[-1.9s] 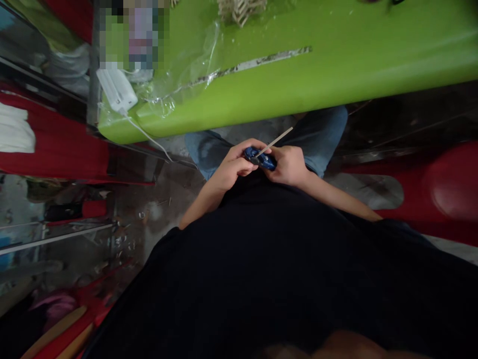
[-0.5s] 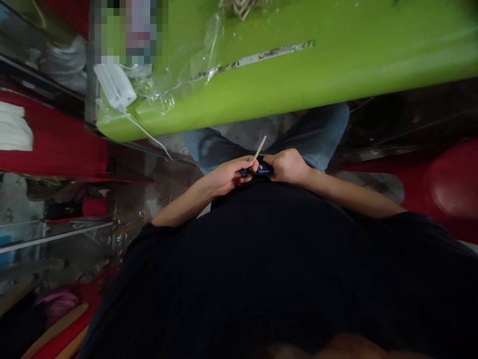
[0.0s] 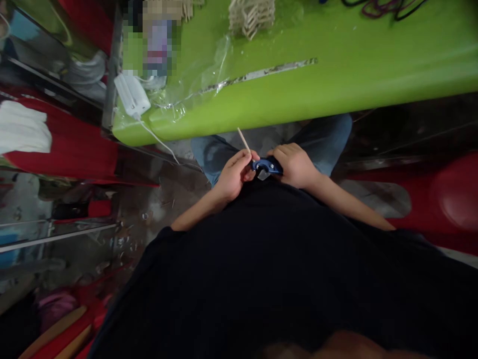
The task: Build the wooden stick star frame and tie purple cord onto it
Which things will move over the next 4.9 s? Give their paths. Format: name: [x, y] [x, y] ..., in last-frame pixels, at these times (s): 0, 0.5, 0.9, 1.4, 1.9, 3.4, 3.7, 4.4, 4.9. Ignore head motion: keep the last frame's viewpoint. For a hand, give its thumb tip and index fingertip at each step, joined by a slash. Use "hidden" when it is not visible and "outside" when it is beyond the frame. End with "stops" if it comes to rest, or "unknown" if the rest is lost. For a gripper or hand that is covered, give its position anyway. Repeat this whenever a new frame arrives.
dark blue hand cutter: [269, 167] [301, 140] [290, 133] [276, 141] [273, 141] [278, 145] [276, 146] [269, 160] [268, 162]
thin wooden stick: [245, 143] [240, 136] [268, 151] [263, 157] [265, 148] [257, 154] [257, 153] [262, 157] [262, 159]
left hand: [253, 151]/[256, 161] [249, 146]/[251, 156] [267, 156]/[268, 166] [261, 152]/[260, 153] [266, 159]/[266, 154] [262, 161]/[269, 160] [261, 159]/[267, 159] [264, 165]/[262, 172] [268, 166]/[262, 174]
right hand: [272, 173]/[267, 159] [277, 149]/[281, 151] [262, 147]/[269, 152] [261, 157]/[264, 158] [259, 156]/[267, 154] [274, 155]/[267, 138] [280, 157]/[271, 133] [276, 163]/[270, 153] [277, 167]/[275, 162]

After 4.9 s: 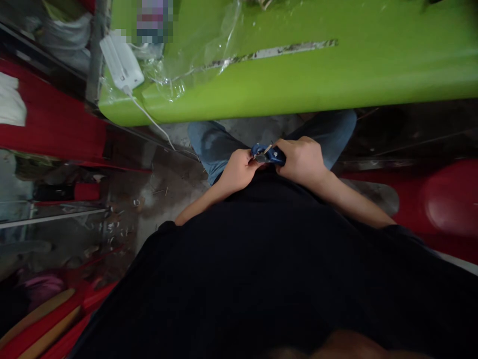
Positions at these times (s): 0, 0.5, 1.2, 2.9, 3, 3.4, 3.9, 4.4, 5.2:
dark blue hand cutter: [270, 155] [271, 153] [268, 145] [422, 17] [433, 13] outside outside stops
thin wooden stick: [265, 151] [267, 146] [256, 142] hidden hidden hidden hidden hidden hidden
clear plastic sheet: [198, 58] [198, 58] [198, 58] [198, 58] [198, 58] [198, 58] [203, 44] [239, 100] [218, 78]
left hand: [271, 159]/[263, 167] [268, 155]/[269, 163] [262, 144]/[263, 149] outside/[266, 21] outside/[267, 25] outside/[285, 24] [308, 10]/[305, 42] [228, 62]/[205, 66] [221, 70]/[224, 75]
right hand: [279, 160]/[277, 155] [274, 159]/[275, 158] [265, 152]/[274, 159] [402, 48]/outside [412, 43]/outside unknown

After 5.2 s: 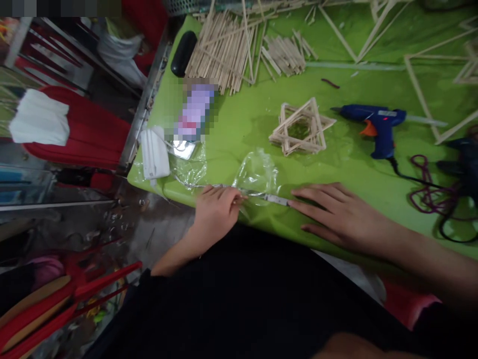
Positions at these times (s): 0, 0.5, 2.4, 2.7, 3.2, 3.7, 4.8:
thin wooden stick: hidden hidden [322, 182] [330, 167] [323, 177] [330, 170] [316, 190]
thin wooden stick: hidden hidden hidden [335, 165] [316, 178] hidden [305, 205]
clear plastic sheet: [235, 179] [203, 171] [199, 164] stops
left hand: [237, 195]/[239, 200] [197, 184]/[203, 180] unknown
right hand: [303, 221]/[287, 205] [306, 217]/[295, 204] [333, 178]/[332, 182] [342, 169]/[334, 172] [337, 184]/[349, 198] [346, 177]/[351, 186] [321, 207]/[319, 210]

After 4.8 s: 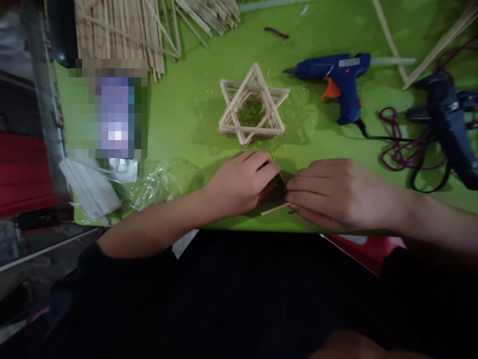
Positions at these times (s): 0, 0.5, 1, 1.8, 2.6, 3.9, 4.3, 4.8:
thin wooden stick: [285, 182] [287, 169] [285, 170] [287, 170] [287, 172] [284, 168] stops
thin wooden stick: [275, 208] [275, 208] [275, 208] [287, 182] [283, 183] hidden hidden [279, 185]
left hand: [272, 179]/[273, 172] [271, 180]/[272, 175] [269, 180]/[268, 179] [260, 181]/[272, 176] [259, 177]/[267, 178] [262, 174]/[265, 178] [265, 176]/[267, 178] [265, 184]/[270, 176]
right hand: [293, 202]/[292, 204] [295, 196]/[297, 202] [293, 199]/[297, 204] [301, 184]/[311, 189] [299, 184]/[296, 183] [304, 182]/[292, 191] [305, 182]/[293, 190] [296, 185]/[294, 185]

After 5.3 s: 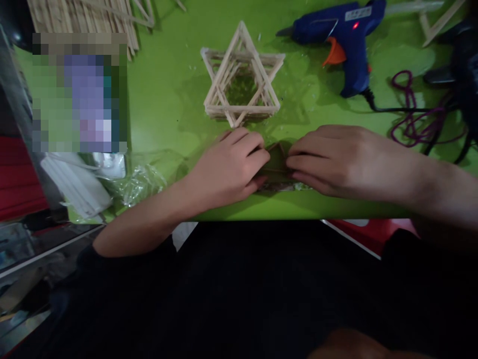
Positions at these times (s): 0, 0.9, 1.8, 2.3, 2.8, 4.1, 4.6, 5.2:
clear plastic sheet: [140, 182] [140, 182] [140, 182] [140, 182] [140, 182] [213, 197] [186, 185] [176, 186]
left hand: [264, 173]/[265, 162] [258, 159]/[261, 164] [259, 161]/[261, 164] [270, 175]/[257, 180] [288, 266]/[269, 248] [334, 350]/[331, 312] [140, 249]/[125, 238] [208, 220]/[177, 200]

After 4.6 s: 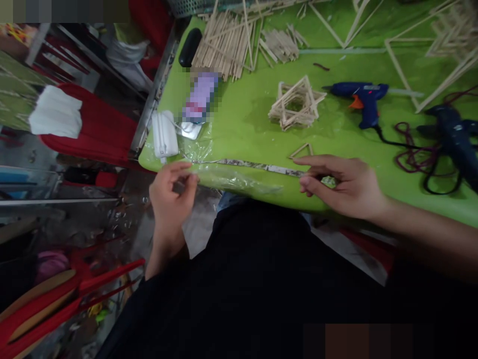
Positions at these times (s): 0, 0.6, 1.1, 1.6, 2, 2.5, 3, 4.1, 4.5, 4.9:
clear plastic sheet: [220, 170] [212, 167] [206, 164] [200, 167] [201, 163] [198, 163] [198, 165] [204, 164] stops
left hand: [193, 176]/[188, 165] [233, 193]/[219, 167] [230, 179]/[220, 162] [208, 159]/[211, 164] [201, 160]/[208, 163] [207, 164]/[208, 162] [208, 158]/[205, 156] [210, 181]/[206, 175] [254, 214]/[255, 215] [269, 199]/[273, 199]
right hand: [299, 181]/[289, 166] [298, 184]/[288, 178] [297, 189]/[294, 185] [297, 189]/[295, 185] [298, 185]/[304, 186] [300, 181]/[308, 182] [302, 181]/[311, 183] unknown

